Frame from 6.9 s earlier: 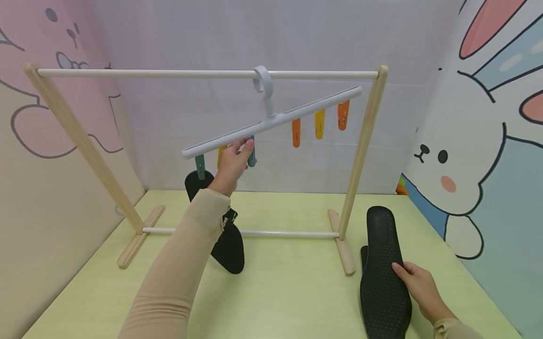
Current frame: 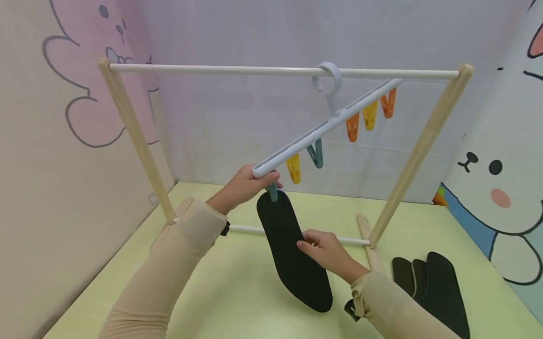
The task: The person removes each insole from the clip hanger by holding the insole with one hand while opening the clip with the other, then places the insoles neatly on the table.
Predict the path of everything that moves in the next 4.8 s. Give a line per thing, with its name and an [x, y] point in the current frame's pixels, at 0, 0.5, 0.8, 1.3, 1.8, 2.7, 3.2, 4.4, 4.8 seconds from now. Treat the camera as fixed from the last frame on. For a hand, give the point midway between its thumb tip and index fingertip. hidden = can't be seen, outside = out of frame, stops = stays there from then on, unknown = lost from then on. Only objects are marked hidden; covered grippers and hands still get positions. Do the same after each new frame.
black insole: [293, 252] [298, 251] [299, 253] [298, 255] [298, 256] [300, 258] [304, 259] [307, 261] [308, 261]
right hand: [298, 246] [303, 244] [303, 246] [304, 247] [303, 247] [304, 248] [306, 249] [309, 251] [310, 251]

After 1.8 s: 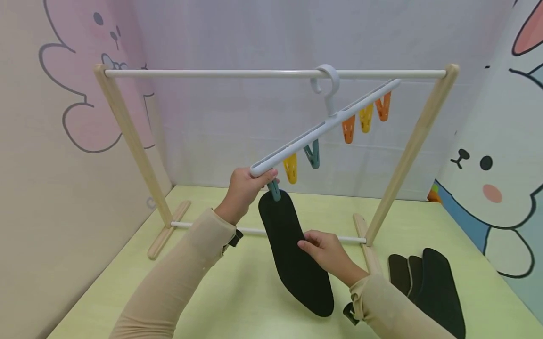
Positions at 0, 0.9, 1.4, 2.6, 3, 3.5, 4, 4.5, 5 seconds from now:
black insole: [294, 254] [296, 256] [299, 257] [303, 260] [304, 259] [305, 261] [310, 262] [319, 260] [332, 257]
right hand: [299, 246] [300, 247] [302, 247] [305, 249] [306, 250] [307, 251] [311, 251] [321, 248] [334, 246]

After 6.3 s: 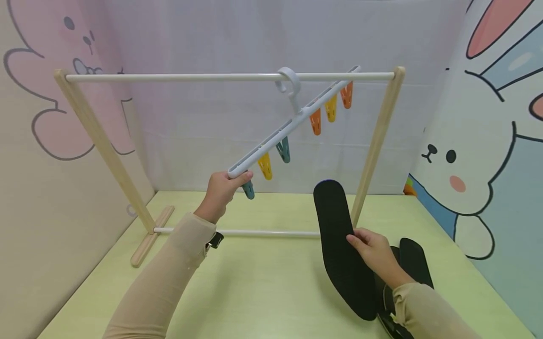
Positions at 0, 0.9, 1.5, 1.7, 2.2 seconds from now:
black insole: [343, 250] [368, 249] [383, 254] [390, 255] hidden
right hand: [347, 237] [373, 235] [389, 238] [395, 240] unknown

